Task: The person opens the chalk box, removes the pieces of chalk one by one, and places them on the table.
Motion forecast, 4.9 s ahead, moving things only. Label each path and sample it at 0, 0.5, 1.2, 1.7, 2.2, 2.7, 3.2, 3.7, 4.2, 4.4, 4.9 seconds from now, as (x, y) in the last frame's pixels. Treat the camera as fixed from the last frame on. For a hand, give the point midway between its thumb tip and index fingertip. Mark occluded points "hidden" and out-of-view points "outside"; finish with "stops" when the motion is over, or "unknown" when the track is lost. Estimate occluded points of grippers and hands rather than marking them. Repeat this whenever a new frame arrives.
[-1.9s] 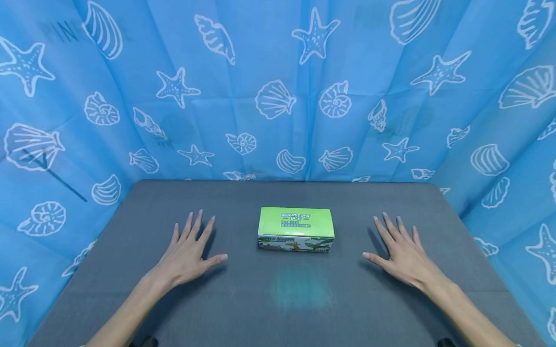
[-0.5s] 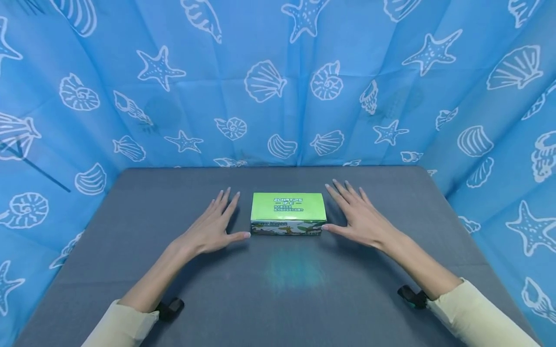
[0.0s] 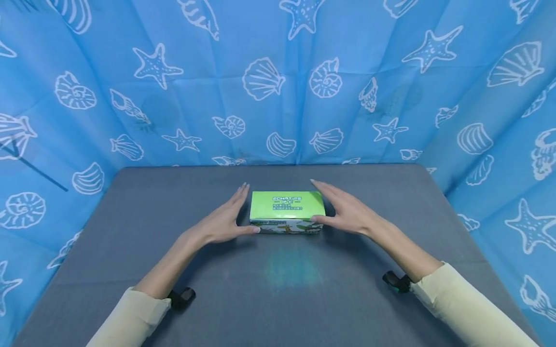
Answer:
right hand: (316, 200) (311, 202) (311, 206) (312, 204) (314, 199) (316, 196) (328, 200) (331, 196) (329, 192) (327, 190) (323, 192)

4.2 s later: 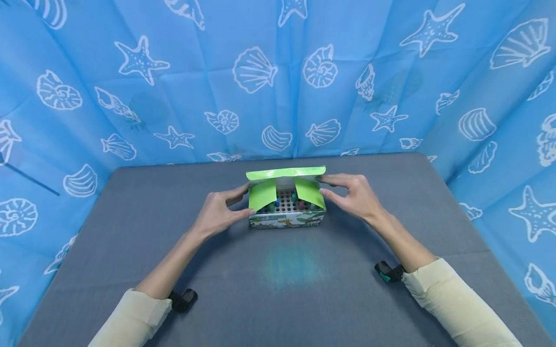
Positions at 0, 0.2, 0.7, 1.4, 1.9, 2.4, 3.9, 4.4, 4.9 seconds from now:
left hand: (258, 198) (259, 196) (260, 195) (261, 195) (262, 197) (261, 196) (246, 188) (240, 192) (241, 199)
right hand: (326, 186) (324, 185) (321, 187) (320, 190) (318, 194) (320, 191) (340, 178) (345, 182) (344, 191)

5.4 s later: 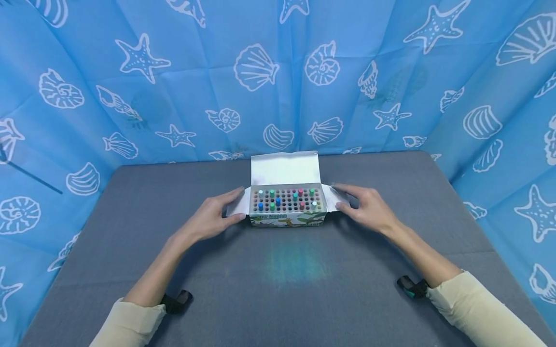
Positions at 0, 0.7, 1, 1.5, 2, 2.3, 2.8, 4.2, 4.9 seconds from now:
green chalk stick: (312, 191) (312, 191) (312, 191) (312, 191) (311, 191) (311, 190) (311, 189) (292, 215) (280, 240)
left hand: (249, 201) (263, 198) stops
right hand: (340, 195) (337, 184) (327, 186) (319, 190) (315, 192) (314, 189) (314, 184) (297, 200) (285, 225)

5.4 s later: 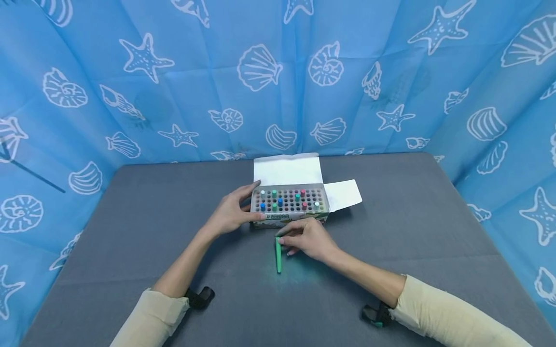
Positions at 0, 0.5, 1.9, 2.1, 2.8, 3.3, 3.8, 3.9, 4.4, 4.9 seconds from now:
right hand: (283, 240) (284, 245) (296, 226) (304, 218) (323, 200) (325, 199) (320, 202) (320, 203) (320, 200) (322, 192)

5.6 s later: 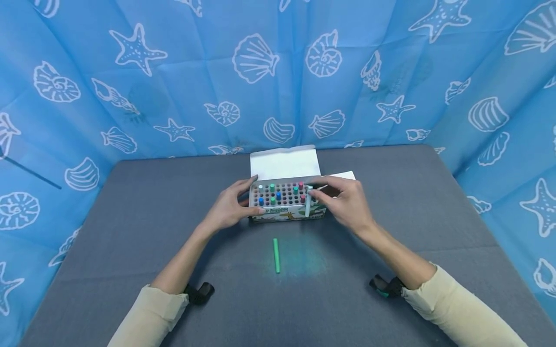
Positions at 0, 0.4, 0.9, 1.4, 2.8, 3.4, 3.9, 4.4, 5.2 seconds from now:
white chalk stick: (308, 201) (298, 225) (289, 239) (285, 251) stops
right hand: (314, 189) (302, 210) (294, 223) (289, 235) (295, 220) (306, 195) (313, 181) (308, 183) (305, 184)

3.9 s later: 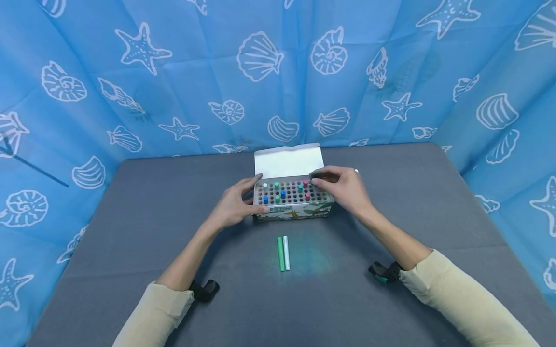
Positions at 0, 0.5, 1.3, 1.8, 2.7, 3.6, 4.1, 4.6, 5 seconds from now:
pink chalk stick: (306, 183) (306, 183) (307, 181) (306, 180) (307, 182) (303, 215) (301, 231) (297, 245) (295, 250)
right hand: (318, 179) (312, 182) (310, 183) (310, 177) (314, 166) (308, 198) (305, 214) (300, 228) (298, 233)

